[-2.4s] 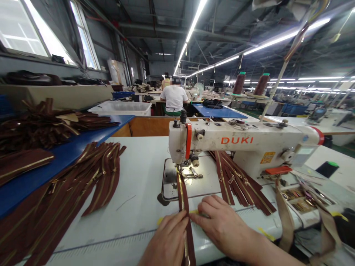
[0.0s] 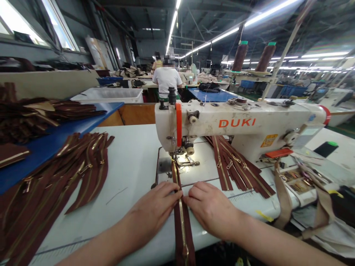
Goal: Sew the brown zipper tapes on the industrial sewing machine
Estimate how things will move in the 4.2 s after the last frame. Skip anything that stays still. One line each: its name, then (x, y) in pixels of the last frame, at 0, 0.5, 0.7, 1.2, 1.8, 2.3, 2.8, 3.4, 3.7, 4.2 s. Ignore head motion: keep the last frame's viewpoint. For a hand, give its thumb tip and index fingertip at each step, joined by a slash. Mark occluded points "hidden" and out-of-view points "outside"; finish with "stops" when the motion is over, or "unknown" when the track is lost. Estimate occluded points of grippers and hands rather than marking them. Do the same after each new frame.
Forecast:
left hand: (175, 200)/(185, 198) (176, 201)/(186, 197) (177, 201)/(186, 197) (175, 201)/(186, 198) (171, 203)/(185, 195) (167, 205)/(183, 196) (166, 205)/(183, 195) (170, 190)/(181, 183) (171, 182)/(179, 175) (171, 180)/(177, 172)
right hand: (189, 207)/(185, 206) (189, 208)/(184, 205) (188, 209)/(186, 208) (190, 210)/(185, 204) (188, 209)/(188, 208) (188, 210)/(186, 208) (188, 211)/(185, 206) (184, 194)/(184, 194) (181, 182)/(182, 183) (182, 174)/(179, 173)

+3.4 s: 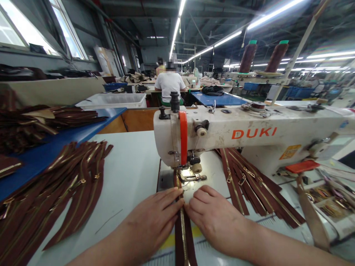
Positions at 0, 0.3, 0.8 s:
left hand: (173, 215)/(187, 204) (175, 203)/(184, 193) (175, 201)/(182, 189)
right hand: (191, 220)/(190, 218) (187, 202)/(188, 203) (188, 192)/(184, 190)

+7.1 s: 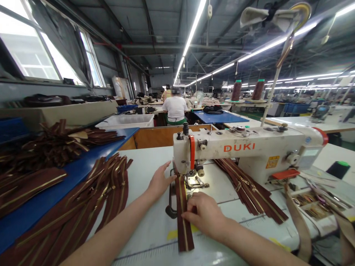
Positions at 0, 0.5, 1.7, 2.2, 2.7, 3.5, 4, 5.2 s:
left hand: (178, 173)/(178, 166) (182, 204)/(185, 192) (181, 205)/(186, 198) (184, 197)/(188, 190) (185, 198)/(188, 193) (190, 197)/(191, 189) (190, 197)/(191, 190) (189, 199)/(190, 191)
right hand: (185, 215)/(190, 217) (187, 210)/(189, 213) (191, 202)/(187, 205) (189, 177)/(186, 179) (182, 178)/(182, 177) (184, 176)/(181, 173) stops

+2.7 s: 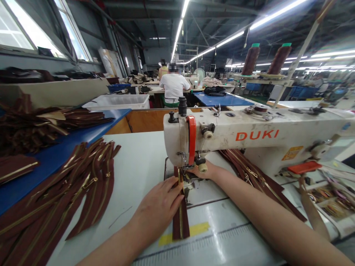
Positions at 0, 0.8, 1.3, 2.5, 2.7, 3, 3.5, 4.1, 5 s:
left hand: (182, 195)/(185, 188) (187, 194)/(189, 183) (188, 195)/(189, 184) (186, 197)/(188, 185) (186, 197)/(188, 185) (186, 197)/(188, 185) (185, 199)/(187, 184) (185, 242)/(195, 225) (185, 245)/(197, 227)
right hand: (179, 170)/(178, 168) (181, 168)/(178, 165) (180, 168)/(180, 166) (180, 169)/(179, 165) (180, 169)/(179, 166) (180, 168)/(179, 168) (186, 166)/(182, 168) (202, 229)/(196, 236) (200, 240)/(195, 237)

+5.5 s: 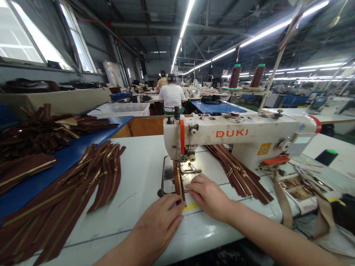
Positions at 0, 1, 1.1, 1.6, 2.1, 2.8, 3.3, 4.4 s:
left hand: (179, 216)/(189, 206) (180, 218)/(189, 206) (179, 218)/(188, 207) (179, 215)/(187, 203) (180, 197)/(185, 187) (178, 195)/(179, 183) (176, 184)/(180, 177) (174, 177)/(178, 173)
right hand: (191, 192)/(186, 197) (182, 190)/(183, 190) (182, 190)/(183, 190) (182, 189)/(183, 189) (182, 179)/(184, 182) (183, 184)/(184, 186) (183, 180)/(183, 181) (184, 177)/(184, 182)

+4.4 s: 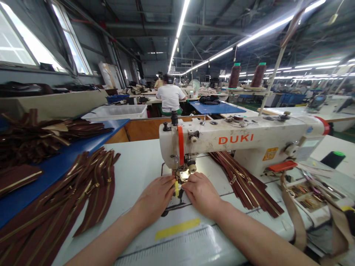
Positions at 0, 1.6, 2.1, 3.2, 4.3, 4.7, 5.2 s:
left hand: (174, 189)/(179, 184) outside (144, 224)/(152, 213) (167, 203)/(175, 205) (165, 208)/(179, 201) (168, 207)/(181, 200) (169, 208)/(179, 204)
right hand: (185, 189)/(185, 194) (168, 203)/(175, 208) (172, 192)/(173, 197) (181, 194)/(179, 199) (182, 193)/(181, 197) stops

